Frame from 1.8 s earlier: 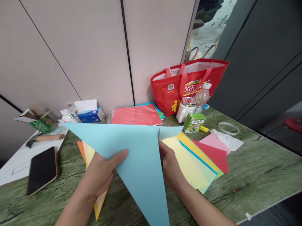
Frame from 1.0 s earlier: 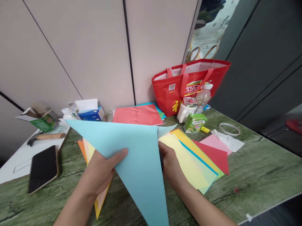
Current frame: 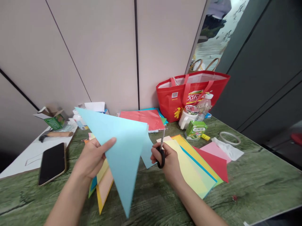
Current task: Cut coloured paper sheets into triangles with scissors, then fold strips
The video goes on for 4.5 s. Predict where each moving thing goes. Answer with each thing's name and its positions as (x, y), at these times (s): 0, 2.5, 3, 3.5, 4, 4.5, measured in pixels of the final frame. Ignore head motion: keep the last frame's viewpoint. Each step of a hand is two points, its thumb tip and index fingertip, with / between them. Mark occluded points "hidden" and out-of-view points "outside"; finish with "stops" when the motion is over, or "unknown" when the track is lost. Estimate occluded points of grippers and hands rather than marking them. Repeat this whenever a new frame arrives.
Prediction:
light blue square paper sheet: (122, 144) (105, 166) (112, 170) (116, 171) (117, 168) (125, 163)
light blue paper strip: (148, 154) hidden (175, 166) stops
black-handled scissors: (161, 151) hidden (159, 154) (150, 160) (151, 162) (152, 164)
left hand: (117, 140)/(115, 138) (99, 160)/(91, 152) (106, 161)/(104, 151) (108, 163)/(108, 151) (107, 162)/(104, 150) (123, 179)/(115, 153)

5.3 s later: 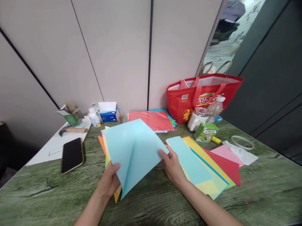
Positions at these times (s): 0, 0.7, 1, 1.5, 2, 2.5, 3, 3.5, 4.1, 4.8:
light blue square paper sheet: (134, 151) (143, 155) (144, 154) (143, 175) (145, 170) (140, 150) (136, 152) (140, 149) (147, 149) (150, 157)
left hand: (121, 164)/(124, 149) (142, 178)/(129, 147) (105, 158)/(125, 142) (129, 169)/(130, 159) (125, 171)/(128, 160) (115, 169)/(122, 143) (134, 156)/(129, 146) (140, 151)/(133, 143) (129, 149)/(129, 143) (133, 150)/(134, 148)
right hand: (158, 151)/(158, 150) (146, 170)/(146, 159) (156, 159)/(149, 156) (158, 160)/(153, 159) (164, 159)/(162, 154) (163, 155)/(163, 151) (155, 157)/(154, 156) (164, 151)/(165, 147) (169, 147)/(170, 148) (169, 147)/(176, 153)

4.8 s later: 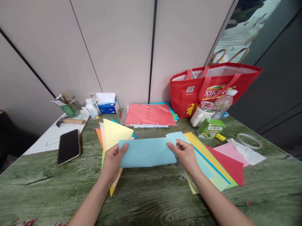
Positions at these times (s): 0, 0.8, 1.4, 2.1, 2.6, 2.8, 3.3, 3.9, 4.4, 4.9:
light blue square paper sheet: (147, 153) (146, 163) (151, 161) (145, 161) (147, 160) (141, 166) (150, 171) (152, 168) (151, 165) (151, 165)
light blue paper strip: (198, 157) (198, 157) (198, 157) (193, 154) (197, 151) stops
black-handled scissors: (167, 160) (167, 160) (160, 143) (172, 144) (182, 141) stops
stack of coloured paper triangles: (112, 139) (112, 139) (112, 139) (115, 141) (114, 142) (106, 144) stops
left hand: (129, 145)/(130, 143) (131, 151)/(129, 154) (135, 150)/(133, 154) (132, 149)/(131, 152) (133, 149)/(129, 155) (129, 152)/(124, 156) (136, 156)/(130, 161) (133, 157)/(128, 161) (130, 154)/(129, 157) (129, 153)/(128, 151)
right hand: (168, 144)/(175, 150) (161, 154)/(162, 154) (164, 149)/(163, 148) (157, 152)/(158, 152) (161, 149)/(161, 150) (156, 156)/(157, 157) (164, 164)/(166, 162) (168, 157)/(170, 160) (167, 157)/(167, 155) (167, 157)/(167, 155)

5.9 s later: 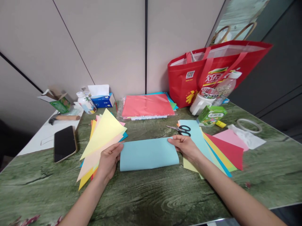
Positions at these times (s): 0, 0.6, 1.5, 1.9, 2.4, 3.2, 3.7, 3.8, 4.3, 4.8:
light blue square paper sheet: (149, 154) (149, 156) (149, 156) (149, 156) (148, 155) (148, 155) (151, 161) stops
left hand: (124, 146)/(125, 144) (125, 147)/(125, 145) (125, 146)/(125, 146) (125, 146)/(125, 146) (125, 146)/(125, 145) (125, 147)/(125, 146) (127, 153)/(127, 155) (126, 154)/(128, 156) (125, 155)/(130, 157) (135, 156)/(137, 158)
right hand: (168, 140)/(169, 142) (168, 141)/(169, 143) (167, 141)/(169, 143) (167, 142)/(169, 143) (168, 142)/(170, 142) (168, 140)/(170, 141) (169, 145)/(170, 146) (170, 145)/(169, 146) (169, 145)/(166, 145) (162, 145)/(161, 140)

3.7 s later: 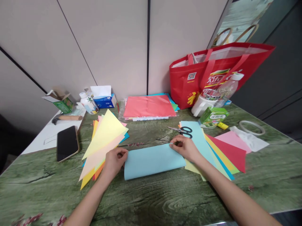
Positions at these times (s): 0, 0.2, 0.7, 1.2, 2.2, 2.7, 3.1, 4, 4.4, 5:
left hand: (129, 154)/(129, 155) (128, 154)/(129, 156) (126, 155)/(132, 157) (136, 156)/(138, 158) (149, 164)/(151, 151) (150, 170)/(150, 152) (154, 178)/(150, 152) (154, 180)/(149, 152) (154, 180)/(150, 152) (140, 191)/(144, 156)
right hand: (171, 145)/(171, 147) (171, 146)/(171, 147) (171, 146)/(168, 146) (164, 146)/(163, 140) (160, 156)/(158, 155) (157, 165)/(158, 151) (152, 171)/(156, 151) (188, 165)/(180, 151) (160, 198)/(152, 175) (162, 202)/(155, 175)

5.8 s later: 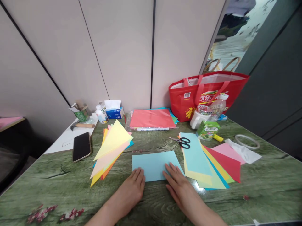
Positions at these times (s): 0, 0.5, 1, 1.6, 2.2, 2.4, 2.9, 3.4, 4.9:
light blue square paper sheet: (156, 166) (150, 161) (158, 149) (143, 145) (143, 146) (140, 149) (152, 153) (144, 160) (146, 148)
left hand: (140, 188)/(145, 178) (138, 173)/(147, 170) (126, 142)/(134, 136) (138, 145)/(139, 146) (140, 150)/(139, 146) (145, 155)/(143, 150) (144, 154)/(145, 147) (126, 145)/(126, 143) (130, 144)/(127, 141)
right hand: (169, 185)/(161, 174) (161, 174)/(152, 171) (169, 142)/(167, 145) (156, 150)/(154, 149) (156, 150)/(155, 144) (156, 161)/(147, 146) (158, 152)/(156, 144) (163, 150)/(161, 148) (163, 146)/(163, 141)

